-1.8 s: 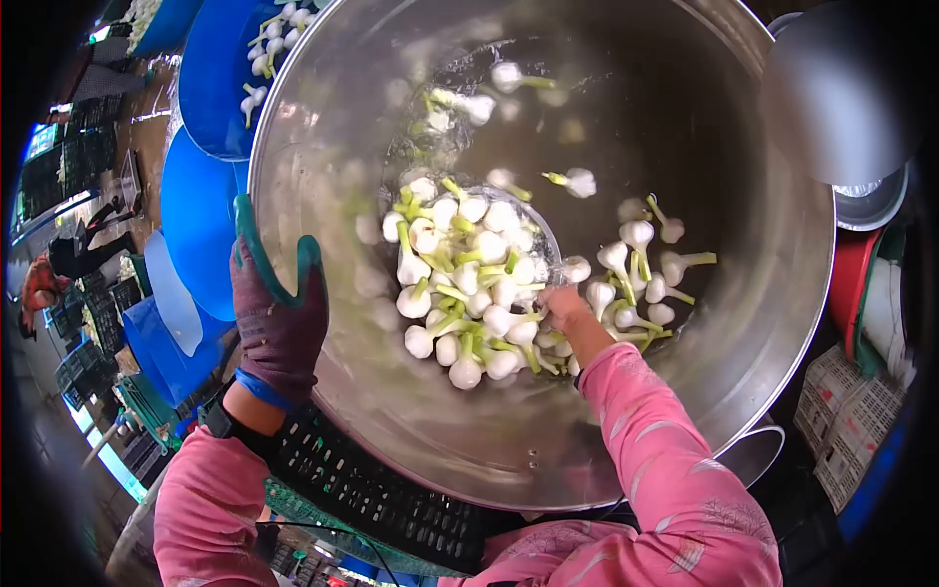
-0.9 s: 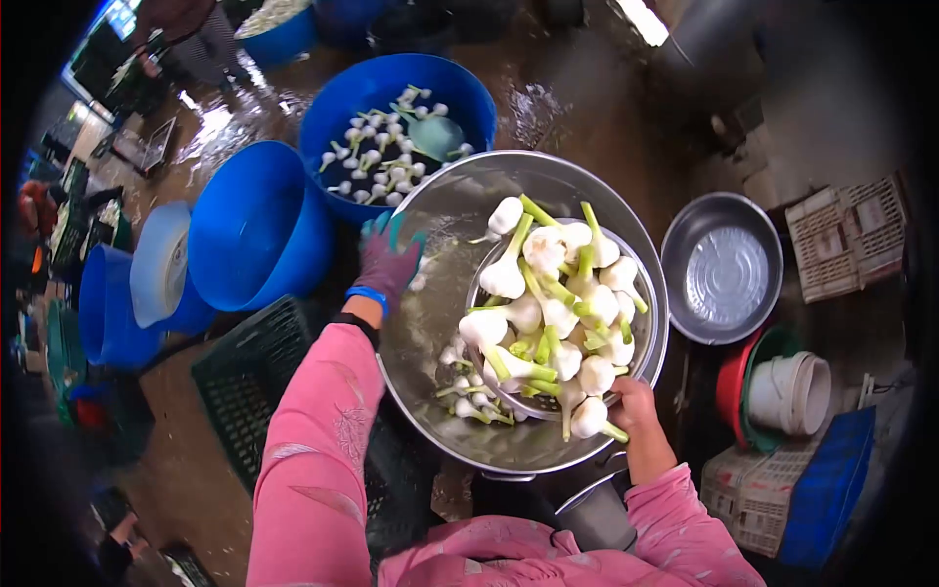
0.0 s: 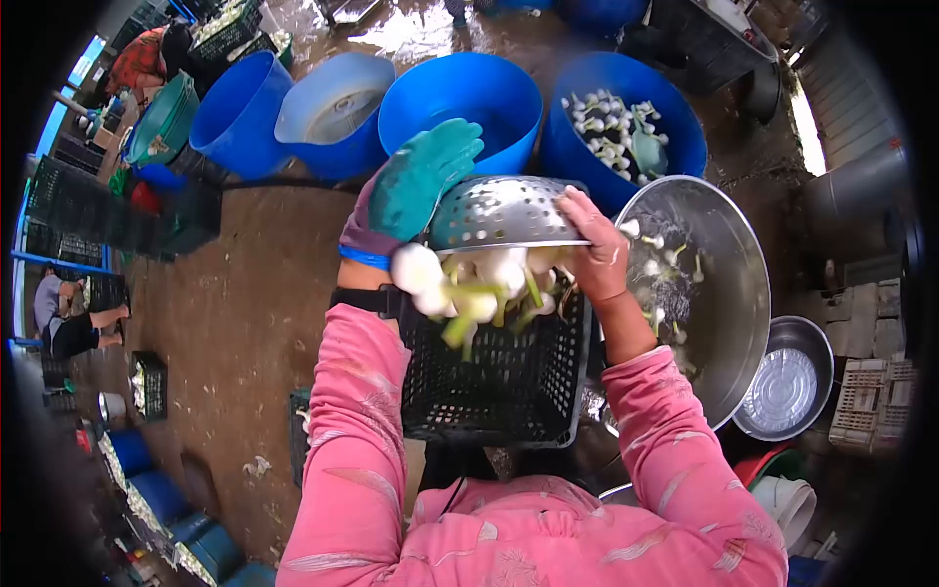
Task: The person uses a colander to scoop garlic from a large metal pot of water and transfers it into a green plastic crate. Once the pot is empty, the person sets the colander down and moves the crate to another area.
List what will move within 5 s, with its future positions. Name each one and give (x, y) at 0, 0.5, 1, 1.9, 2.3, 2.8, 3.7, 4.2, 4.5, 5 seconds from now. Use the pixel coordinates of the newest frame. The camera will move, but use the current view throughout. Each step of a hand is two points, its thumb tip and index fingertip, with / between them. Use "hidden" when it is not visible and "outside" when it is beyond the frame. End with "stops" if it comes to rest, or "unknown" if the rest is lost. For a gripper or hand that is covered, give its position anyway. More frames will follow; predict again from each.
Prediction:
perforated steel colander: (508, 220) (656, 232) (727, 310) (612, 359) (584, 312) (637, 263) (733, 301) (581, 194) (493, 181) (708, 248)
batch of garlic bulbs: (477, 286) (494, 350) (494, 350) (494, 350) (494, 350) (494, 350) (494, 350) (494, 350) hidden hidden
batch of garlic bulbs: hidden (644, 343) (644, 343) (570, 334) (556, 300) (609, 260) (708, 303) (554, 188) (497, 275) (495, 302)
left hand: (407, 142)/(459, 129) (409, 254)/(430, 223) (676, 223)/(664, 193) (651, 214)/(657, 188) (650, 214)/(658, 185) (648, 212)/(656, 185) (706, 185)/(711, 190) (459, 161)/(492, 154) (396, 188)/(421, 175) (608, 224)/(619, 182)
right hand: (575, 229)/(563, 202) (748, 291)/(759, 273) (729, 365)/(721, 358) (645, 374)/(643, 370) (596, 344)/(592, 343) (643, 296)/(643, 296) (751, 369)/(754, 362) (667, 232)/(672, 199) (578, 181)/(560, 154) (767, 285)/(781, 250)

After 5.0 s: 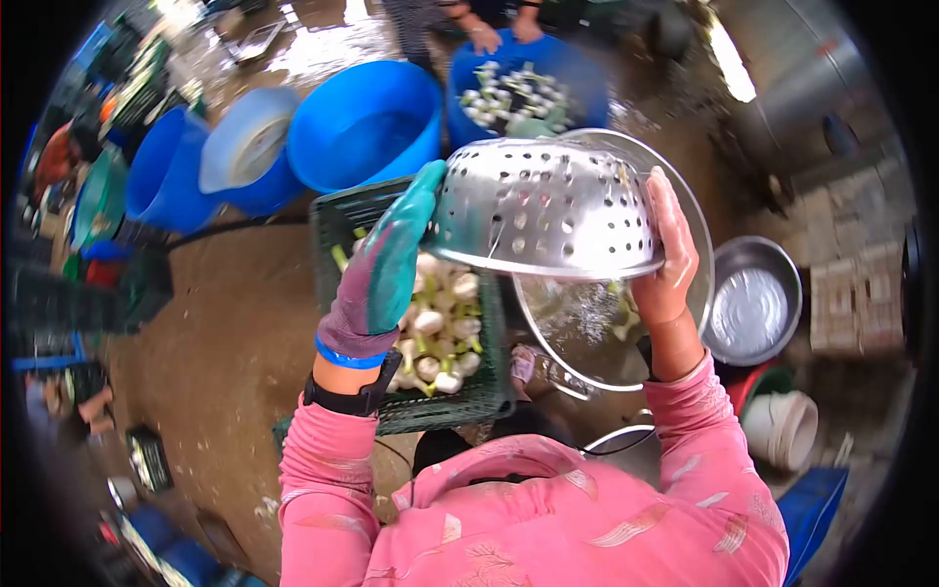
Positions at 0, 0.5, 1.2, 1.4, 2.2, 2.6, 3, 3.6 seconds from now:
perforated steel colander: (546, 208) (667, 319) (613, 334) (622, 360) (586, 443) (576, 455) (504, 409) (221, 306)
left hand: (423, 219)/(437, 173) (510, 309)/(502, 290) (438, 434)/(425, 412) (416, 444)/(404, 419) (358, 486)/(348, 464) (369, 529)/(359, 510) (321, 519)/(313, 504) (192, 439)/(194, 433)
right hand: (645, 225)/(646, 186) (698, 360)/(699, 349) (637, 381)/(625, 372) (639, 405)/(633, 395) (595, 490)/(592, 479) (598, 499)/(596, 491) (570, 490)/(564, 486) (244, 337)/(247, 331)

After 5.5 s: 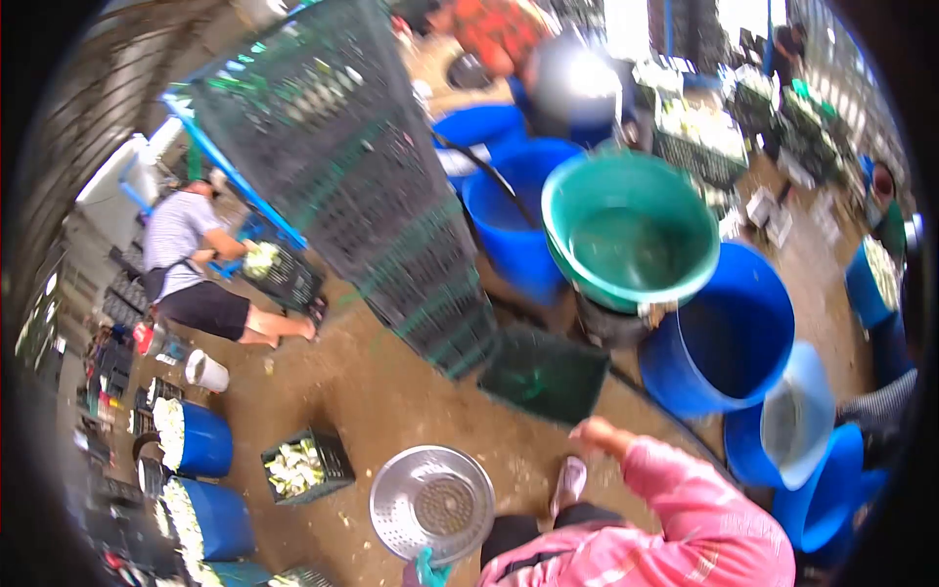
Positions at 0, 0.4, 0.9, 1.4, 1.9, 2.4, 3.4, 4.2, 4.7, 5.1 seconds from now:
perforated steel colander: (431, 505) (417, 499) (406, 483) (408, 460) (462, 427) (639, 510) hidden hidden hidden hidden
green plastic crate: (543, 376) (543, 376) (544, 381) (581, 424) outside outside hidden hidden hidden hidden
left hand: (428, 550)/(435, 550) (419, 535)/(409, 536) (395, 502)/(396, 507) (383, 483)/(392, 487) (427, 455)/(431, 457) (573, 523)/(572, 521) unknown
right hand: (573, 439)/(576, 439) (602, 415)/(604, 415) (588, 418)/(592, 416) (622, 475)/(631, 467) outside outside outside unknown

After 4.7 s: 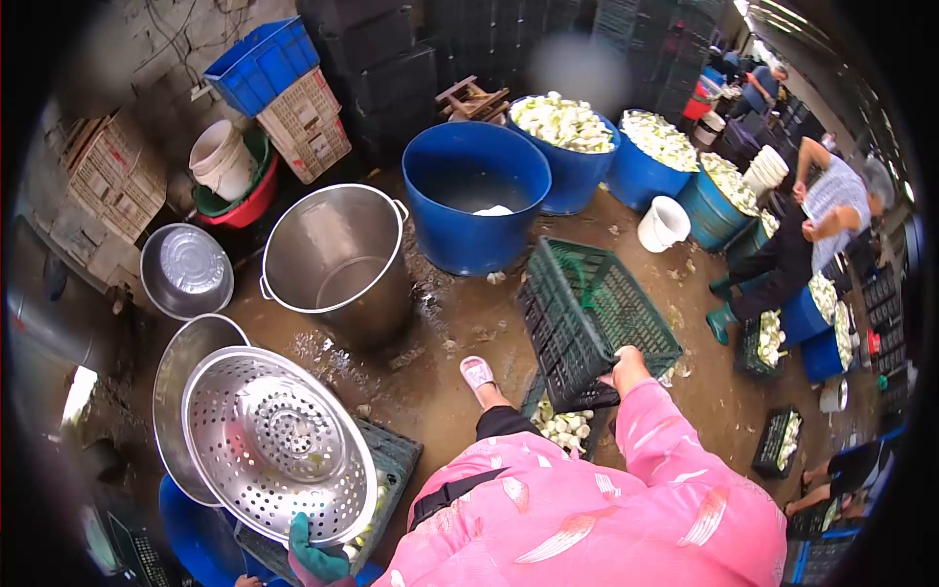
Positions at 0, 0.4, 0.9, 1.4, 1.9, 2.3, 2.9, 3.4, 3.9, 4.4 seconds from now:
perforated steel colander: (279, 445) (290, 315) (353, 253) (353, 258) (320, 281) (240, 283) (237, 352) (254, 397) (243, 428) (249, 452)
green plastic crate: (594, 323) (565, 265) (528, 239) (528, 239) hidden hidden hidden hidden hidden hidden
batch of garlic bulbs: hidden hidden hidden hidden (264, 439) (264, 439) (264, 439) (264, 439) (253, 445) (264, 464)
left hand: (318, 531)/(307, 517) (327, 370)/(334, 363) (374, 279)/(378, 279) (357, 314)/(357, 318) (313, 362)/(319, 354) (248, 433)/(249, 428) (227, 489)/(228, 514) (226, 491)/(215, 503) stops
right hand: (615, 351)/(613, 351) (584, 297)/(585, 289) (458, 276)/(455, 287) (401, 214)/(389, 234) (360, 251)/(352, 255) (266, 261)/(265, 262) (239, 347)/(233, 333) (260, 382)/(256, 375) (252, 412)/(250, 408) (252, 426)/(243, 427)

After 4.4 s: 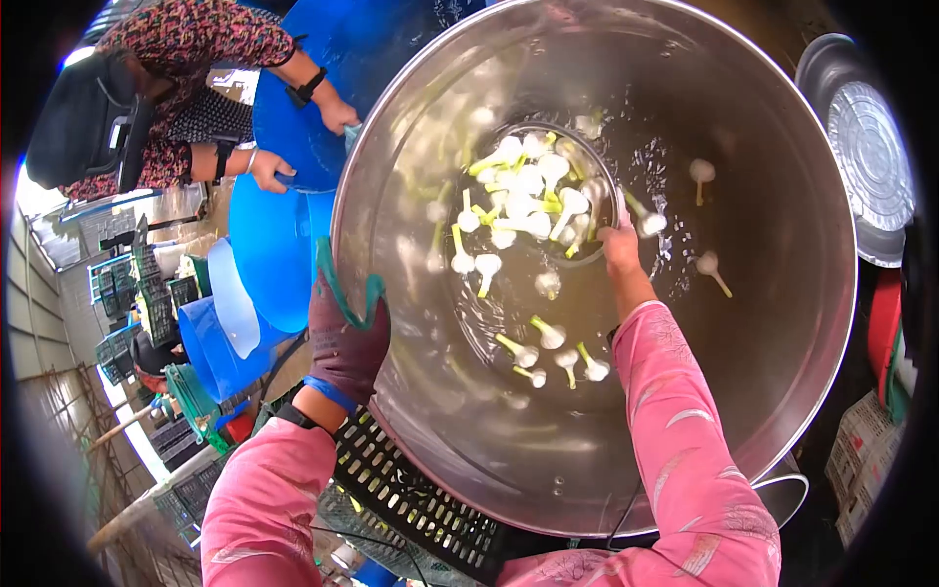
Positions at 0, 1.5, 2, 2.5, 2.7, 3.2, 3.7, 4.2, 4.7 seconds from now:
perforated steel colander: (546, 194) (589, 353) (551, 354) (678, 298) (713, 234) (609, 250) (527, 227) (542, 248) (630, 533)
batch of garlic bulbs: (525, 191) (584, 355) (547, 354) (668, 297) (707, 225) (601, 244) (511, 219) (518, 233) (628, 463)
left hand: (377, 285)/(329, 241) (381, 283)/(340, 244) (372, 284)/(329, 242) (367, 287)/(321, 247) (370, 288)/(322, 247) (369, 287)/(318, 244) (369, 288)/(319, 242) (358, 293)/(309, 250) (398, 555)/(428, 518)
right hand: (600, 233)/(607, 195) (644, 336)/(629, 307) (614, 330)/(591, 310) (754, 328)/(746, 295) (771, 282)/(770, 245) (657, 279)/(661, 251) (576, 268)/(580, 254) (616, 313)/(618, 302) outside/(659, 583)

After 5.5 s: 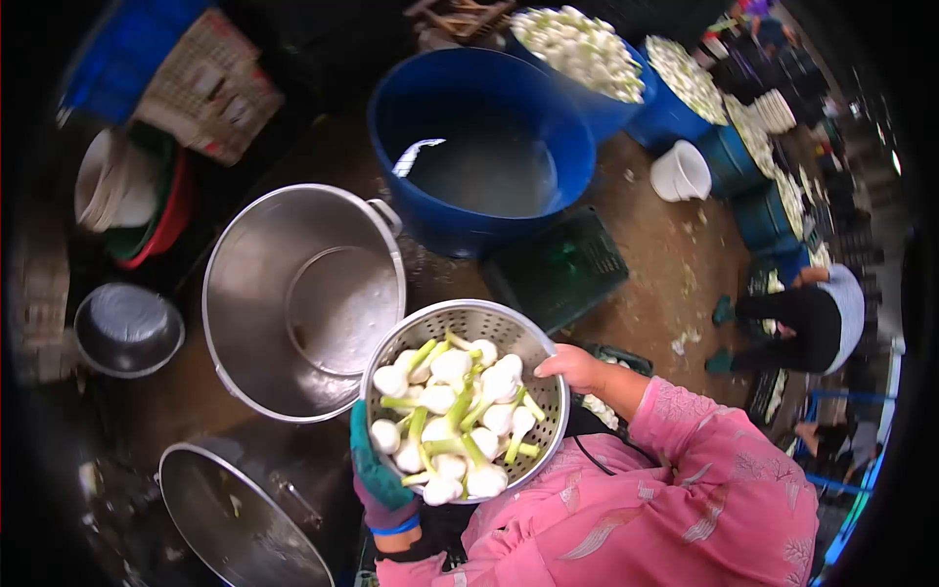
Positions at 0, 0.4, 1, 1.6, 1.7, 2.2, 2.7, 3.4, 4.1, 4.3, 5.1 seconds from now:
perforated steel colander: (464, 401) (575, 367) (573, 349) (385, 458) (340, 481) (180, 507) (214, 503) (228, 484) (220, 504) (230, 514) (279, 544)
batch of garlic bulbs: (452, 415) (565, 374) (500, 283) hidden hidden hidden hidden hidden hidden hidden hidden
left hand: (315, 484)/(300, 451) (512, 361)/(510, 342) (508, 332)/(524, 329) (304, 527)/(295, 504) (268, 562)/(255, 539) outside outside outside stops
right hand: (489, 423)/(468, 406) (640, 341)/(621, 336) (624, 311)/(612, 325) (424, 443)/(416, 427) (356, 472)/(354, 453) (168, 494)/(163, 482) (197, 485)/(196, 480) (222, 468)/(229, 466) (220, 492)/(208, 481) (227, 501)/(216, 492) (257, 522)/(255, 527)

